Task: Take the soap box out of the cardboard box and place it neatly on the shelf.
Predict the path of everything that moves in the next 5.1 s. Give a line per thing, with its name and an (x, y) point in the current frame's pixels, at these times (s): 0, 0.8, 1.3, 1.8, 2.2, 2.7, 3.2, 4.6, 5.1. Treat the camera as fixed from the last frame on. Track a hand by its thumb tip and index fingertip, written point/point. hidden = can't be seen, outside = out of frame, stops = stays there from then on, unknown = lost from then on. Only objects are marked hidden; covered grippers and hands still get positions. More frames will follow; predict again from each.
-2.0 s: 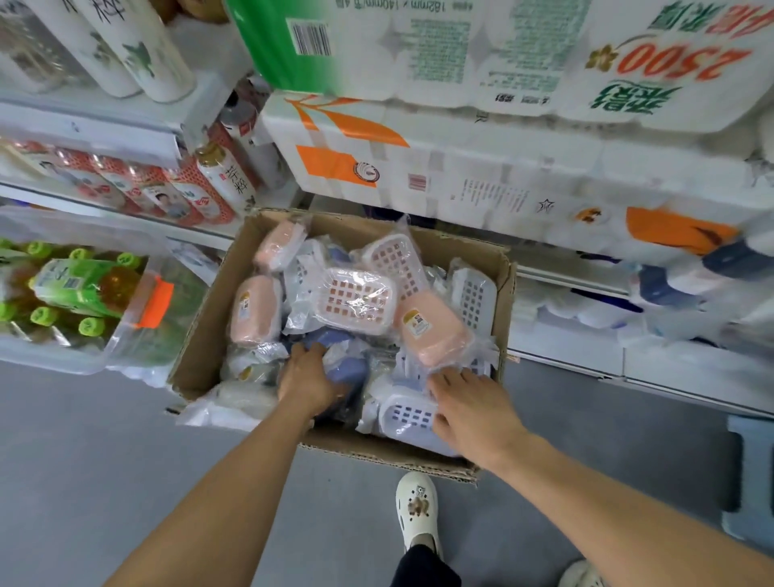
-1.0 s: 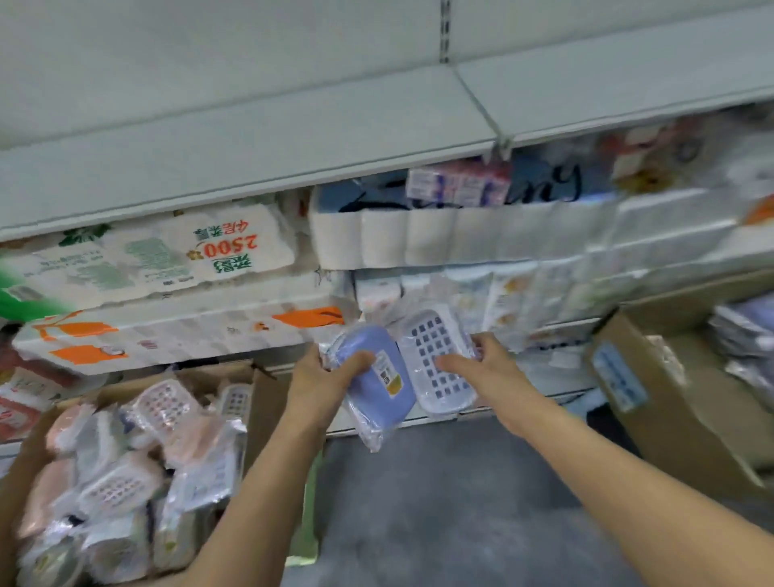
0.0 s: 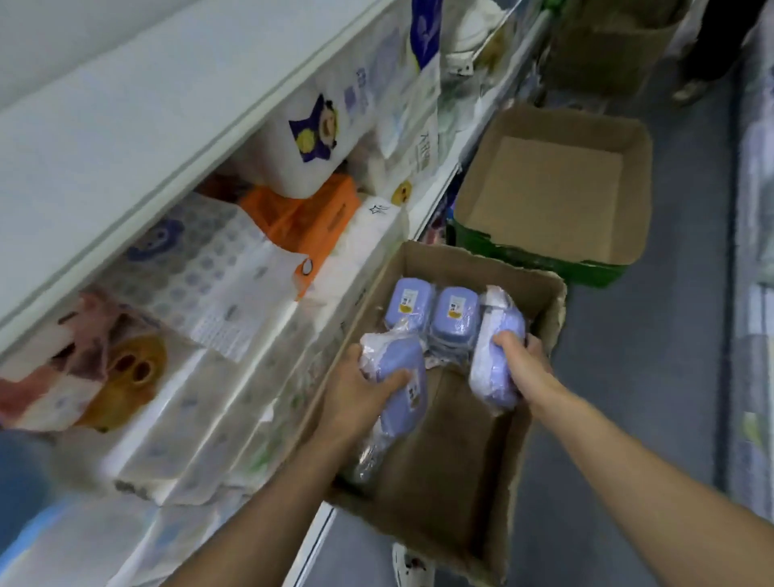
purple soap box in plastic wrap: (399, 384) (417, 317) (409, 296) stops
purple soap box in plastic wrap: (497, 353) (509, 333) stops
left hand: (407, 375)/(384, 355) (401, 285)/(395, 286) (372, 351)/(354, 308) (347, 416)/(315, 360) outside unknown
right hand: (490, 331)/(510, 339) (428, 315)/(429, 327) (411, 304)/(426, 314) (376, 382)/(389, 334) outside unknown

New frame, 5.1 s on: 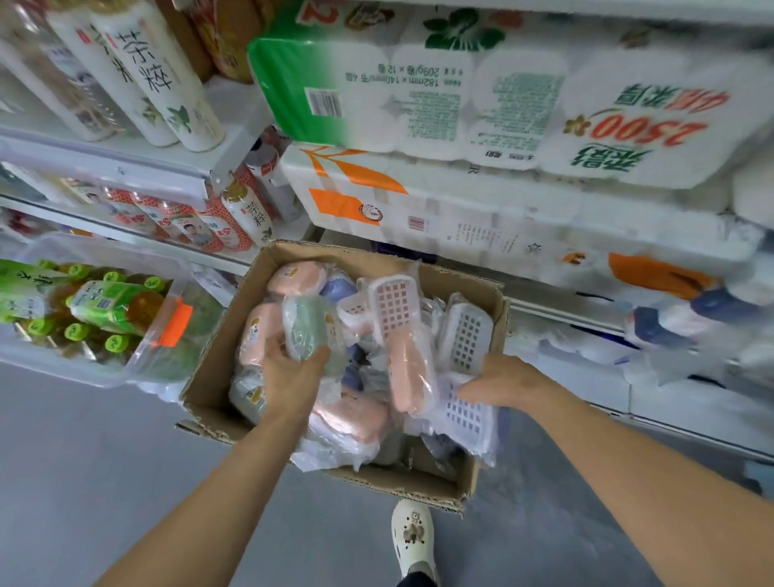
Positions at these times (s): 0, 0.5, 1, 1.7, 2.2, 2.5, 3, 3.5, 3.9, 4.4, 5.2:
green soap box in plastic wrap: (312, 330) (629, 358) outside outside outside outside outside outside stops
purple soap box in plastic wrap: (463, 414) (697, 374) outside outside outside outside stops
left hand: (327, 348)/(301, 332) (627, 383)/(605, 353) outside outside outside outside outside outside outside outside (339, 351)/(318, 328)
right hand: (460, 398)/(471, 384) (743, 403)/(750, 371) outside outside outside outside outside outside outside outside (402, 328)/(404, 296)

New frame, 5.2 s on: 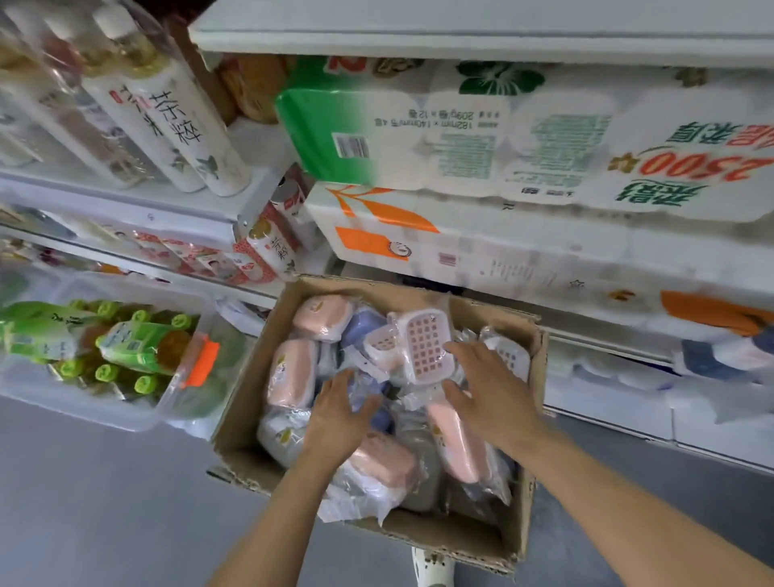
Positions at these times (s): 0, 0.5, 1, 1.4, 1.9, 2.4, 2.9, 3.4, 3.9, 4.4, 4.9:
purple soap box in plastic wrap: (369, 397) (370, 400) (379, 415) (370, 407) (349, 404) outside outside outside outside outside outside
purple soap box in plastic wrap: (364, 326) (364, 326) (359, 330) (353, 342) (417, 324) outside outside outside outside outside outside
left hand: (376, 396)/(352, 369) (359, 391)/(352, 381) (377, 418)/(360, 390) (378, 428)/(366, 400) (356, 413)/(335, 385) outside outside outside outside outside outside
right hand: (445, 375)/(445, 339) (364, 355)/(368, 348) (360, 334)/(367, 307) (365, 346)/(366, 332) (440, 333)/(441, 324) outside unknown

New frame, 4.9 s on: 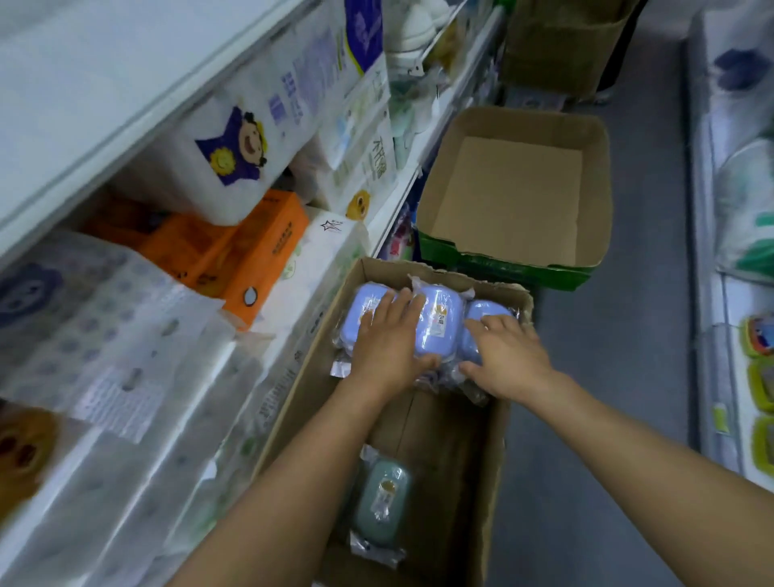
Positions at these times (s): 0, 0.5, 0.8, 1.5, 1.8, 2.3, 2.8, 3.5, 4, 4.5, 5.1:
left hand: (437, 352)/(417, 287) outside unknown
right hand: (460, 358)/(467, 313) outside unknown

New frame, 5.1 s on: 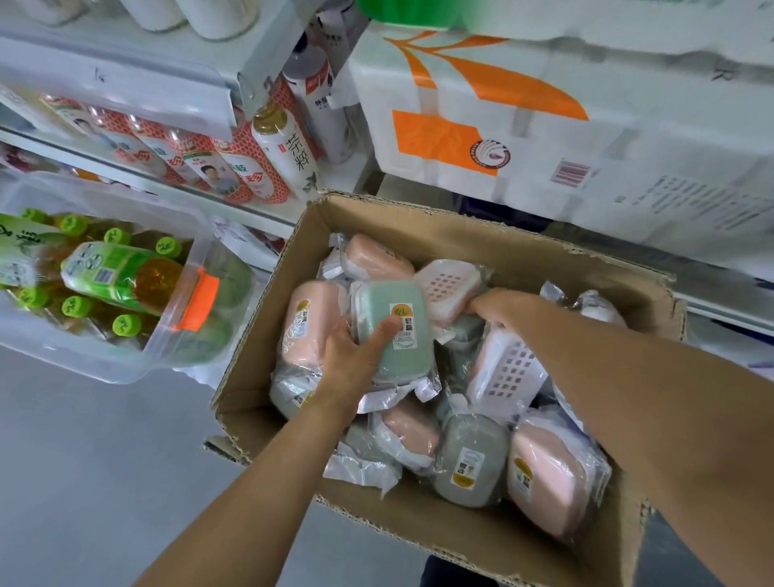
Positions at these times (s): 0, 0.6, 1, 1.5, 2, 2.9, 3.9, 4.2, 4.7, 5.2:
green soap box in plastic wrap: (393, 330) (379, 337) (406, 361) outside hidden outside outside outside outside hidden
green soap box in plastic wrap: (466, 327) (470, 310) (515, 284) outside hidden outside outside outside outside hidden
left hand: (405, 319)/(389, 314) (386, 327)/(367, 329) (420, 360)/(393, 345) outside unknown
right hand: (477, 309)/(478, 316) (487, 297)/(481, 301) (546, 291)/(550, 275) unknown

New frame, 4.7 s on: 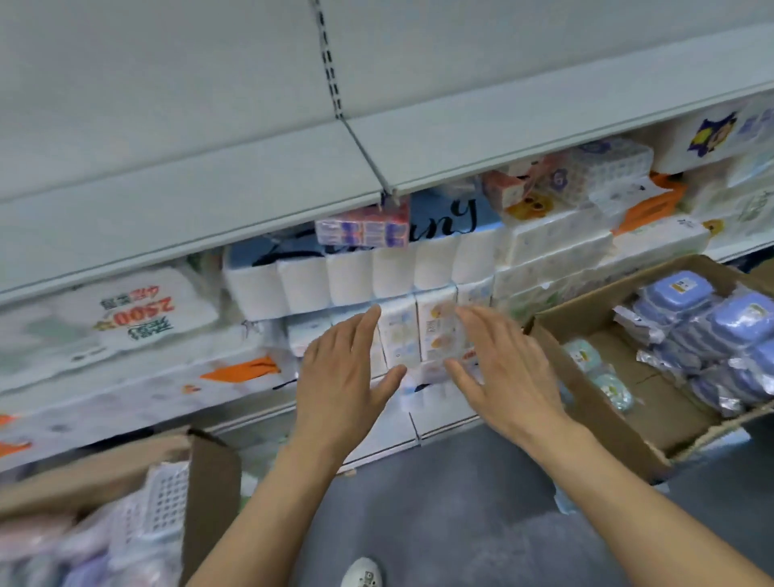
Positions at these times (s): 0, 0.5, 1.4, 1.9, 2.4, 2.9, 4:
green soap box in plastic wrap: outside outside outside outside outside (130, 493) (632, 326)
green soap box in plastic wrap: outside outside outside (12, 576) (7, 552) (159, 459) (667, 353)
left hand: (401, 367)/(374, 314) (116, 494)/(105, 452) outside outside outside (140, 510)/(138, 462) (627, 340)/(618, 317)
right hand: (448, 360)/(458, 312) (170, 452)/(167, 406) outside outside/(40, 577) (27, 556)/(71, 531) (157, 483)/(209, 442) (673, 331)/(675, 325)

